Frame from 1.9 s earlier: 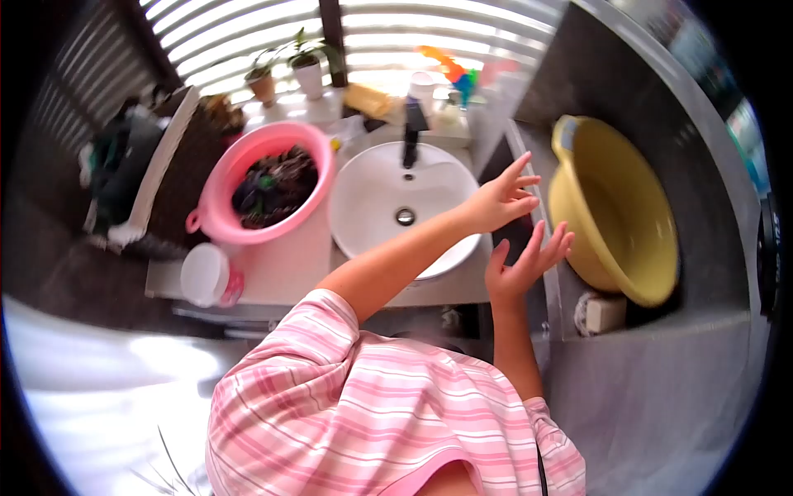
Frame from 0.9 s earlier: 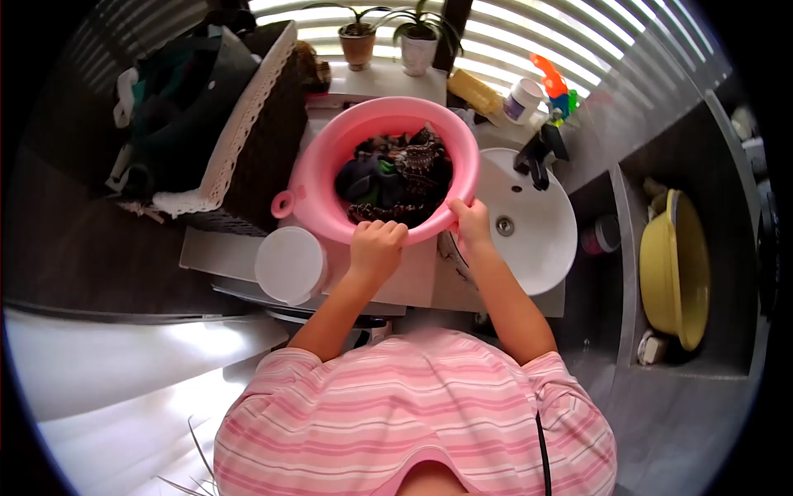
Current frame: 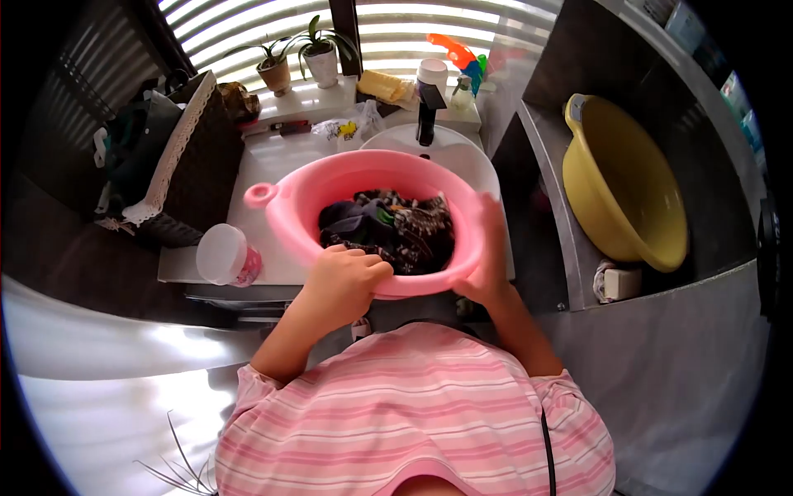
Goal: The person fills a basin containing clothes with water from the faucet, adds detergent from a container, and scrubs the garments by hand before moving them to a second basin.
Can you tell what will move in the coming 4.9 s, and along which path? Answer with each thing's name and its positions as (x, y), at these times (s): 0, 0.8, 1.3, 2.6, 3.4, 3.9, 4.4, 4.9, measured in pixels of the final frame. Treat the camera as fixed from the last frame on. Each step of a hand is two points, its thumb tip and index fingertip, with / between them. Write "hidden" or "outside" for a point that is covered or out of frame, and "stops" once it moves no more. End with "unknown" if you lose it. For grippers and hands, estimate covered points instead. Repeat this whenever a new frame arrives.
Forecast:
pink plastic basin: (378, 223) (416, 191) stops
bundle of dark clothes: (387, 231) (419, 192) (404, 184) (421, 203) stops
left hand: (372, 283)/(380, 275) (410, 255)/(412, 250) (417, 188)/(417, 175) (416, 185)/(409, 171) (415, 172)/(411, 170) (417, 186)/(409, 168) (417, 181)/(414, 169) (418, 171)/(414, 170)
right hand: (448, 272)/(478, 205) (440, 258)/(460, 247) (441, 162)/(444, 157) (423, 184)/(425, 164) (425, 168)/(426, 161) (423, 191)/(434, 165) (425, 187)/(430, 177) (426, 174)/(433, 172)

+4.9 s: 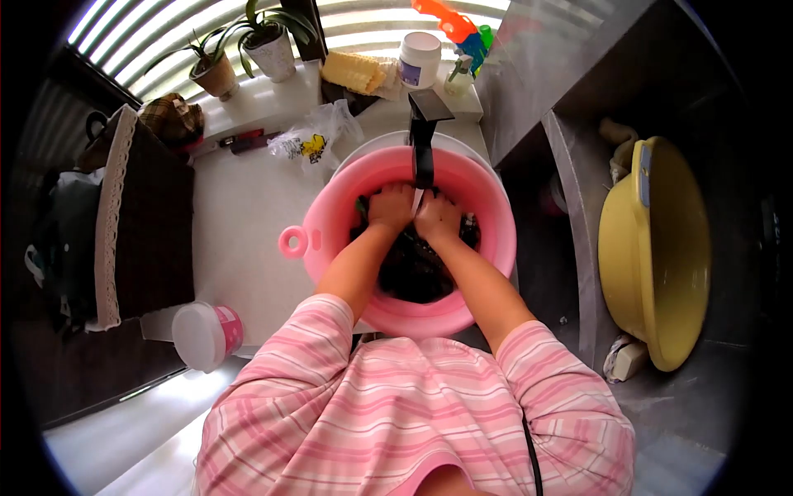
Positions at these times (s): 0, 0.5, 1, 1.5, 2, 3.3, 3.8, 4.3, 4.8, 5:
bundle of dark clothes: (415, 247) (415, 261) (417, 248) (415, 247) (416, 247) (417, 250) (416, 249) (423, 252) (419, 263) (414, 257)
left hand: (409, 197)/(404, 192) (402, 204)/(389, 208) (410, 229)/(401, 207) (405, 205)/(403, 198) (413, 198)/(403, 193) (412, 220)/(403, 202) (412, 203)/(402, 194) (415, 199)/(404, 189) (409, 265)/(401, 224) (410, 255)/(402, 224)
right hand: (420, 202)/(429, 196) (425, 220)/(443, 204) (417, 232)/(425, 204) (418, 198)/(425, 194) (418, 198)/(427, 201) (420, 222)/(430, 195) (418, 203)/(432, 195) (434, 198)/(454, 187) (423, 258)/(434, 223) (420, 250)/(430, 218)

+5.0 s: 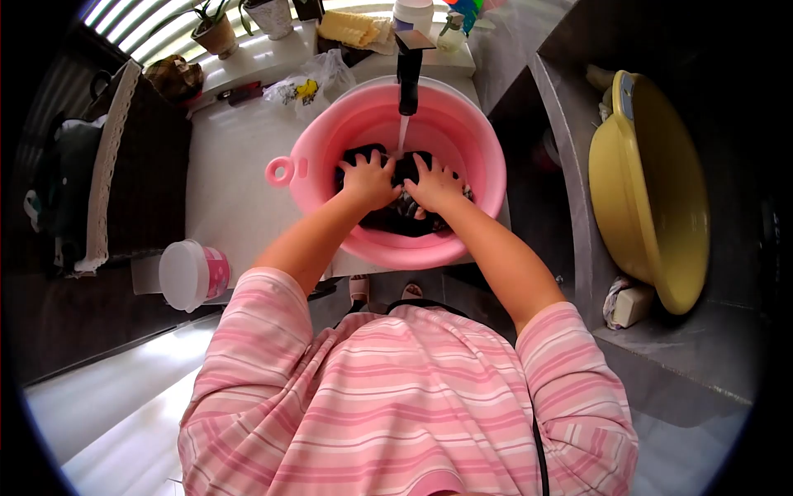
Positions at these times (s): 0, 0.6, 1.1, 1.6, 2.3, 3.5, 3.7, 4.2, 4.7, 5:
bundle of dark clothes: (401, 191) (406, 194) (407, 180) (400, 192) (406, 191) (403, 177) stops
left hand: (398, 189)/(390, 159) (396, 144)/(392, 137) (401, 137)/(387, 131) (393, 179)/(368, 142) (386, 152)/(377, 128) (393, 220)/(393, 181) (393, 208)/(392, 178) (399, 235)/(398, 187) (392, 221)/(404, 180) (391, 220)/(403, 180)
right hand: (408, 184)/(419, 155) (411, 148)/(421, 131) (422, 127)/(435, 119) (410, 178)/(431, 143) (408, 158)/(409, 134) (414, 221)/(404, 175) (413, 212)/(407, 168) (419, 232)/(410, 179) (424, 224)/(412, 174) (423, 220)/(412, 173)

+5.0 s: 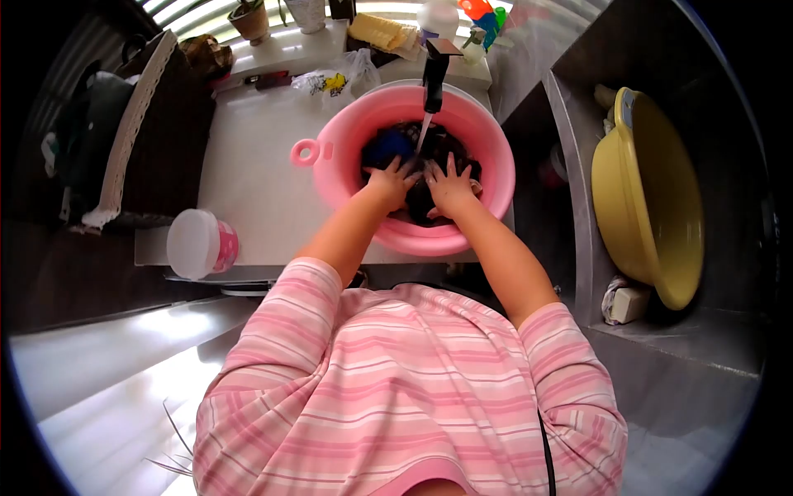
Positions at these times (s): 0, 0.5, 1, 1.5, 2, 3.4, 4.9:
detergent tub with pink label: (204, 246) (204, 246) (204, 246) (204, 246) (203, 246) (261, 210) (261, 210)
round white plastic lid: (192, 243) (192, 243) (192, 243) (192, 243) (190, 242) (265, 136) (242, 139)
left hand: (404, 212)/(419, 175) (412, 200)/(418, 180) (410, 207)/(404, 191) (328, 215)/(325, 200) (197, 282)/(177, 262) (231, 136)/(239, 140) (218, 179)/(218, 174)
right hand: (434, 215)/(428, 169) (427, 207)/(427, 189) (424, 210)/(417, 193) (329, 220)/(310, 201) (202, 277)/(179, 261) (287, 126)/(289, 119) (271, 215)/(275, 207)

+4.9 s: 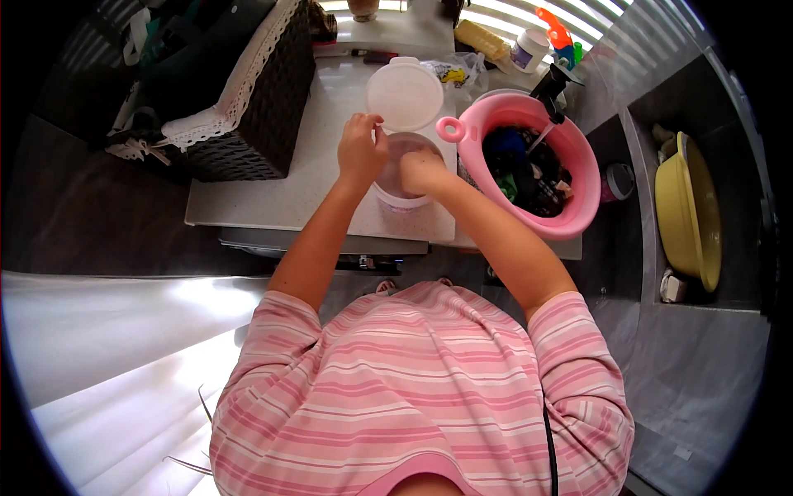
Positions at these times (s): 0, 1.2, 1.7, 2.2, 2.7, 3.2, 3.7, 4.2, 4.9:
small white detergent scoop: hidden hidden hidden (404, 157) (422, 157) (557, 154) (566, 155) (577, 167) (453, 135)
left hand: (376, 128)/(379, 121) (406, 161)/(410, 157) (392, 149)/(393, 146) (376, 149)/(377, 145) (377, 144)/(377, 139) (473, 142)/(472, 137) (504, 159)/(501, 154) (513, 161)/(510, 156) (380, 129)/(379, 121)
right hand: (411, 180)/(411, 175) (434, 162)/(436, 151) (432, 152)/(435, 150) (425, 164)/(426, 166) (452, 154)/(453, 153) (573, 165)/(574, 167) (579, 166)/(581, 168) (584, 179)/(587, 181) (466, 141)/(470, 139)

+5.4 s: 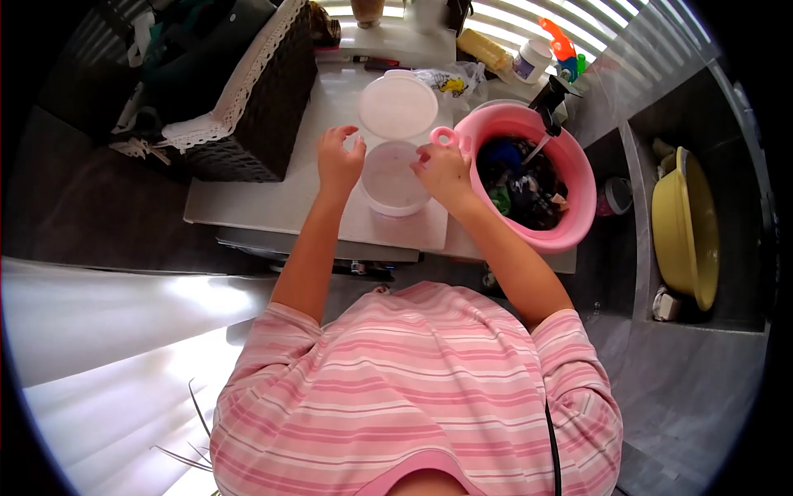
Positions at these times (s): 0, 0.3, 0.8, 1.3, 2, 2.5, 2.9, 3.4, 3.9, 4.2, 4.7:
detergent tub with pink label: (396, 181) (396, 181) (397, 182) (396, 178) (352, 100) (338, 59) stops
round white plastic lid: (398, 107) (400, 107) (397, 175) (396, 172) (351, 82) (336, 47) stops
left hand: (359, 140)/(355, 131) (360, 101)/(348, 91) (385, 175)/(377, 148) (389, 181)/(385, 154) (340, 112)/(347, 95) (333, 70)/(327, 57) (422, 75)/(424, 63) (532, 150)/(530, 151) (532, 145)/(530, 147) (529, 169)/(527, 152) (518, 172)/(519, 162)
right hand: (415, 168)/(421, 156) (436, 98)/(460, 86) (405, 165)/(423, 136) (405, 170)/(415, 141) (353, 111)/(353, 87) (333, 71)/(336, 49) (519, 147)/(518, 147) (529, 150)/(524, 150) (529, 148)/(520, 148) (528, 159)/(536, 143) (526, 179)/(524, 168)

